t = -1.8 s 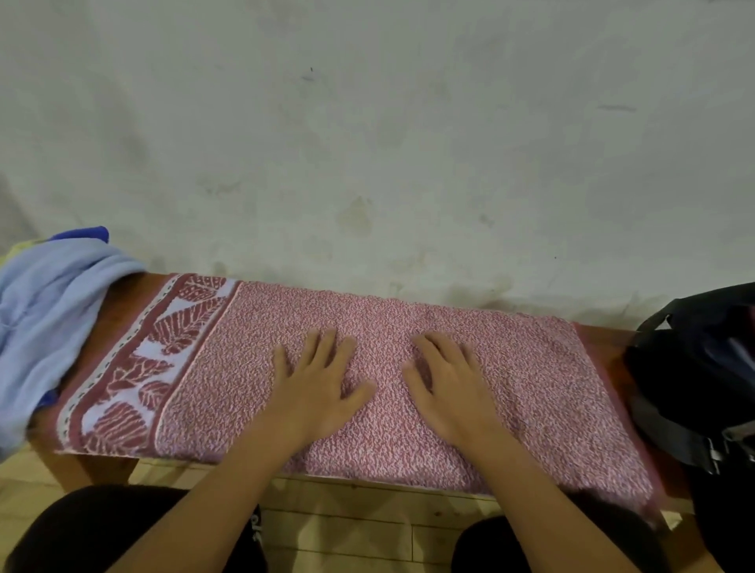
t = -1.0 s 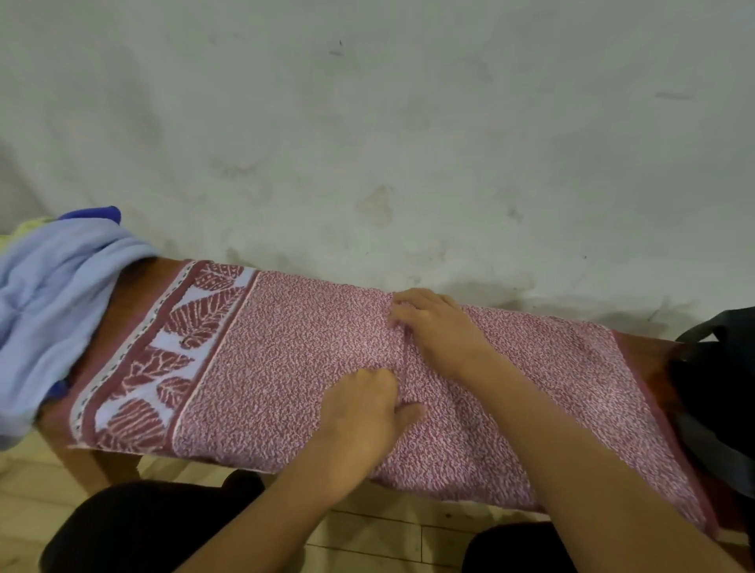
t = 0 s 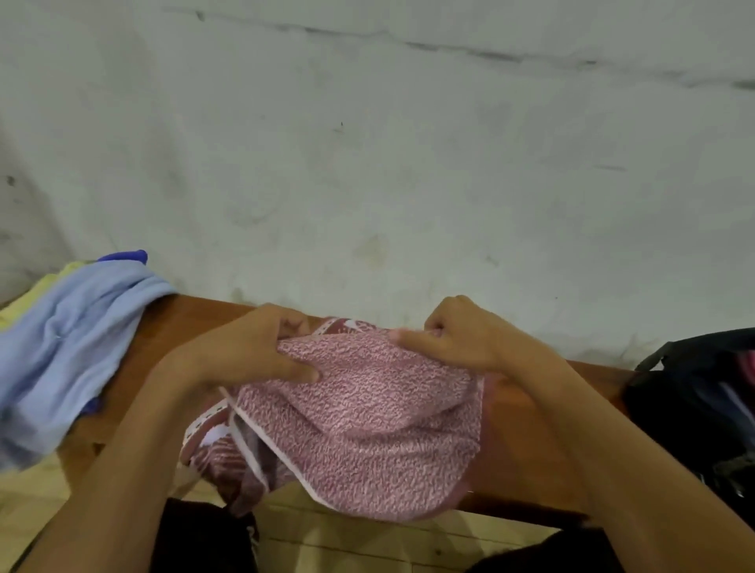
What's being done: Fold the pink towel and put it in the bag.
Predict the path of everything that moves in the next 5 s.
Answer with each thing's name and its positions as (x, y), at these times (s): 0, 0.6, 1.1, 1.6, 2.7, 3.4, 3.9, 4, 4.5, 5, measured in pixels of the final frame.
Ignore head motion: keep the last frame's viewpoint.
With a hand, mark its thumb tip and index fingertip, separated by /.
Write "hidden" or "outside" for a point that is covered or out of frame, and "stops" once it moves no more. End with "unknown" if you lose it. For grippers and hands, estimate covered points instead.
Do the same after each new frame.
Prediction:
pink towel with leaf-pattern border: (360, 416) (407, 299) (411, 306) (405, 426) (394, 431) (396, 431) (398, 438) (398, 438) (404, 439) (404, 441)
left hand: (324, 377)/(311, 363) (306, 208)/(335, 201) (314, 290)/(328, 291) (337, 402)/(341, 407) (323, 368)/(304, 340) (337, 348)/(344, 358) (336, 357)/(339, 360) (335, 352)/(338, 360) (321, 351)/(316, 350) (323, 359)/(320, 358)
right hand: (389, 335)/(452, 338) (537, 228)/(519, 242) (525, 287)/(513, 304) (461, 419)/(489, 459) (465, 375)/(480, 357) (487, 365)/(482, 378) (482, 354)/(471, 375) (488, 350)/(475, 370) (493, 379)/(500, 393) (502, 380)/(506, 378)

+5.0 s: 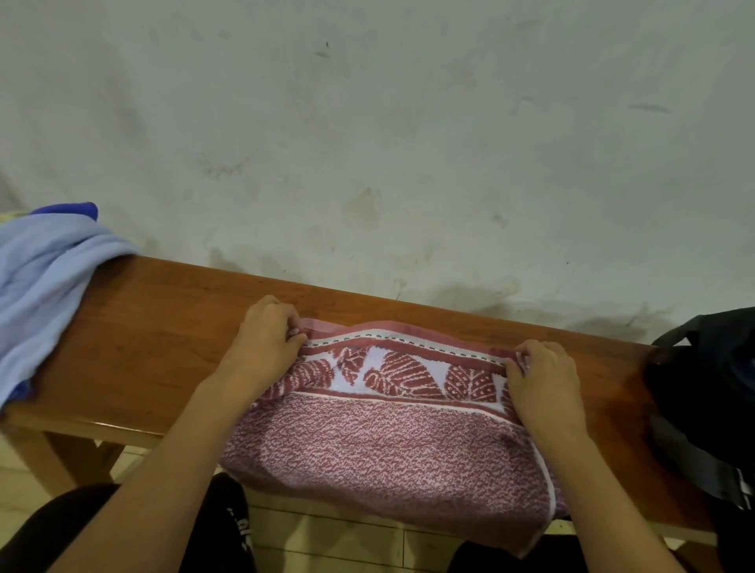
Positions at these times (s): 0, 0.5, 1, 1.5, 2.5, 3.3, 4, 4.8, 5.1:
pink towel with leaf-pattern border: (399, 425) (399, 426) (400, 427) (404, 427) (386, 430) (384, 431) (395, 392) (460, 204) (467, 252)
left hand: (305, 333)/(302, 333) (302, 325)/(302, 324) (311, 329)/(320, 324) (304, 317)/(312, 311) (293, 319)/(296, 313) (290, 323)/(292, 313) (244, 227)/(254, 237) (247, 41)/(250, 62) (269, 38)/(272, 70)
right hand: (511, 358)/(516, 355) (514, 360)/(517, 361) (520, 357)/(518, 350) (528, 357)/(524, 350) (512, 368)/(514, 365) (514, 375)/(512, 365) (570, 268)/(561, 262) (732, 99)/(708, 108) (741, 72)/(715, 84)

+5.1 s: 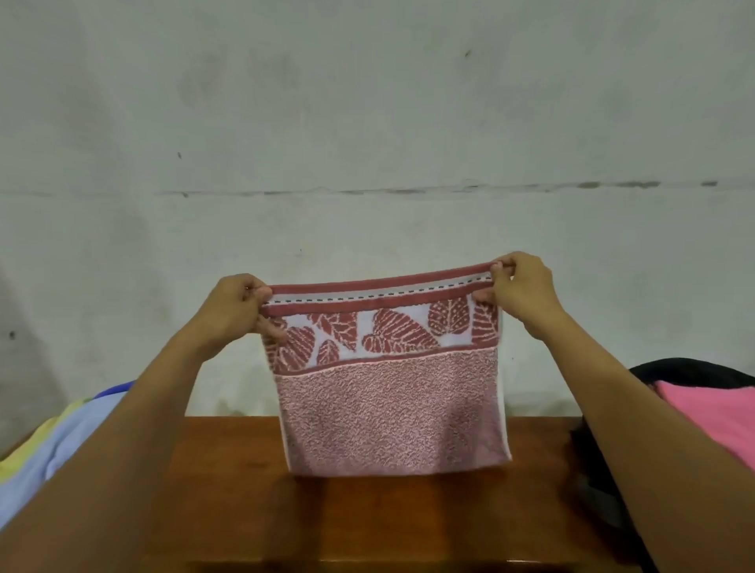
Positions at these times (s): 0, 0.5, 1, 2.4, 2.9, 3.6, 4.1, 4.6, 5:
pink towel with leaf-pattern border: (389, 376) (380, 344) (383, 462) (380, 489) (379, 502) (383, 496) (378, 490) (363, 421) (367, 462)
left hand: (267, 289)/(269, 300) (269, 304)/(275, 311) (289, 466)/(290, 477) (286, 442)/(286, 449) (289, 441)/(288, 449) (292, 433)/(292, 436) (287, 432)/(290, 426) (263, 442)/(271, 437) (275, 526)/(278, 509)
right hand: (498, 263)/(493, 268) (500, 281)/(493, 281) (487, 440)/(482, 447) (471, 437)/(467, 439) (463, 432)/(465, 438) (465, 434)/(465, 436) (463, 434)/(465, 429) (472, 429)/(469, 422) (483, 506)/(463, 494)

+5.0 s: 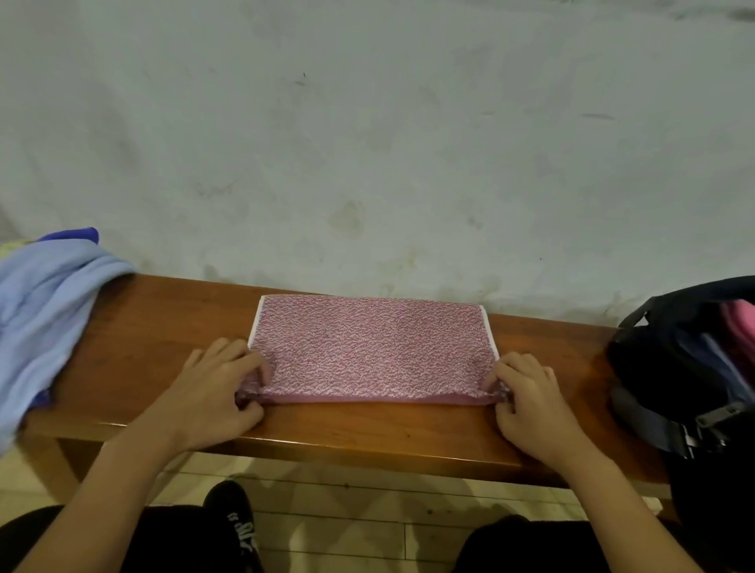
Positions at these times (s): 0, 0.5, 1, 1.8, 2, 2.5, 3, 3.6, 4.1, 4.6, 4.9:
left hand: (265, 405)/(269, 389) (324, 400)/(319, 398) (322, 401)/(324, 401) (389, 335)/(387, 304) (387, 337)/(380, 303) (349, 331)/(333, 295) (347, 327)/(331, 294) (365, 337)/(364, 308) (316, 336)/(312, 305) (339, 339)/(339, 309) (331, 334)/(323, 304)
right hand: (502, 407)/(483, 394) (453, 394)/(453, 392) (464, 384)/(475, 401) (396, 336)/(403, 305) (398, 339)/(408, 306) (439, 340)/(461, 310) (440, 325)/(458, 297) (368, 334)/(371, 305) (345, 336)/(352, 305) (345, 337)/(351, 306) (341, 335)/(357, 303)

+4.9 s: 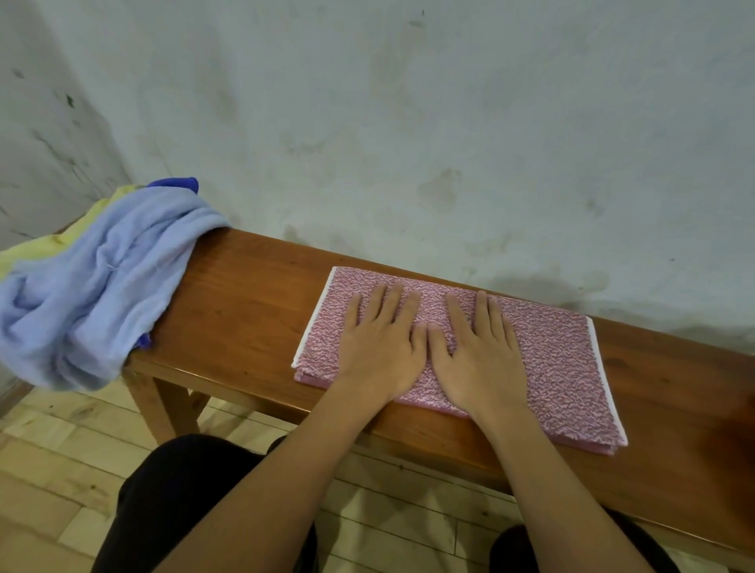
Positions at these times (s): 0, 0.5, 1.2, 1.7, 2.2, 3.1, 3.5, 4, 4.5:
pink towel with leaf-pattern border: (458, 354) (455, 356) (454, 351) (466, 361) (467, 362) (461, 364) (472, 364) (465, 394) (460, 398)
left hand: (423, 320)/(415, 284) (357, 309)/(330, 274) (354, 292)/(360, 258) (454, 279)/(451, 236) (475, 298)/(468, 251) (545, 342)/(542, 308) (524, 299)/(523, 272) (475, 321)/(438, 330) (454, 311)/(433, 335)
right hand: (435, 323)/(454, 288) (441, 319)/(465, 288) (455, 325)/(485, 294) (409, 376)/(438, 299) (487, 325)/(515, 297) (530, 350)/(521, 317) (531, 330)/(531, 348) (517, 344)/(525, 330) (510, 353)/(519, 336)

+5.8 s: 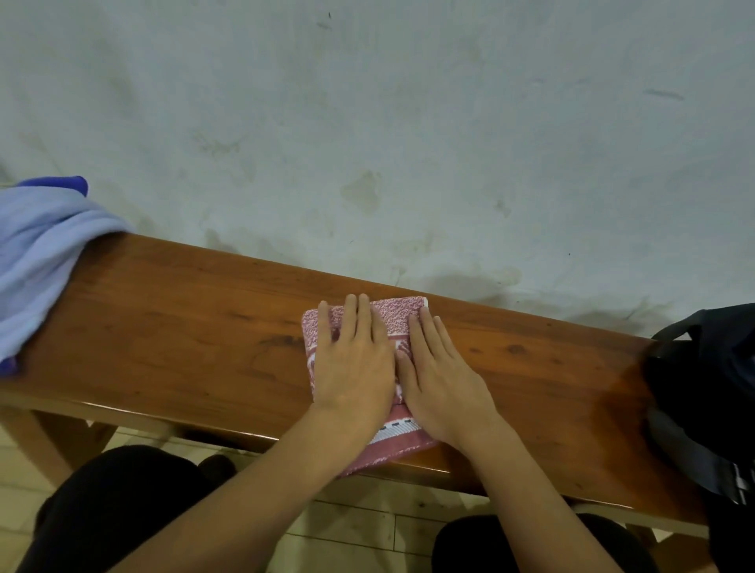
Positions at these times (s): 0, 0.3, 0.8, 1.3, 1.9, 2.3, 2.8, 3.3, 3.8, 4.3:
pink towel with leaf-pattern border: (377, 380) (383, 377) (398, 373) (394, 374) (392, 341) (380, 350) (422, 348) (713, 327) outside outside
left hand: (397, 348)/(379, 297) (395, 340)/(366, 295) (390, 317)/(375, 278) (367, 332)/(331, 292) (363, 288)/(358, 274) (355, 299)/(347, 302) (398, 297)/(406, 262) (677, 264)/(690, 243) outside outside
right hand: (398, 352)/(410, 310) (397, 343)/(416, 305) (409, 336)/(429, 297) (414, 344)/(454, 323) (431, 315)/(443, 313) (418, 329)/(440, 295) (446, 330)/(464, 295) outside outside outside

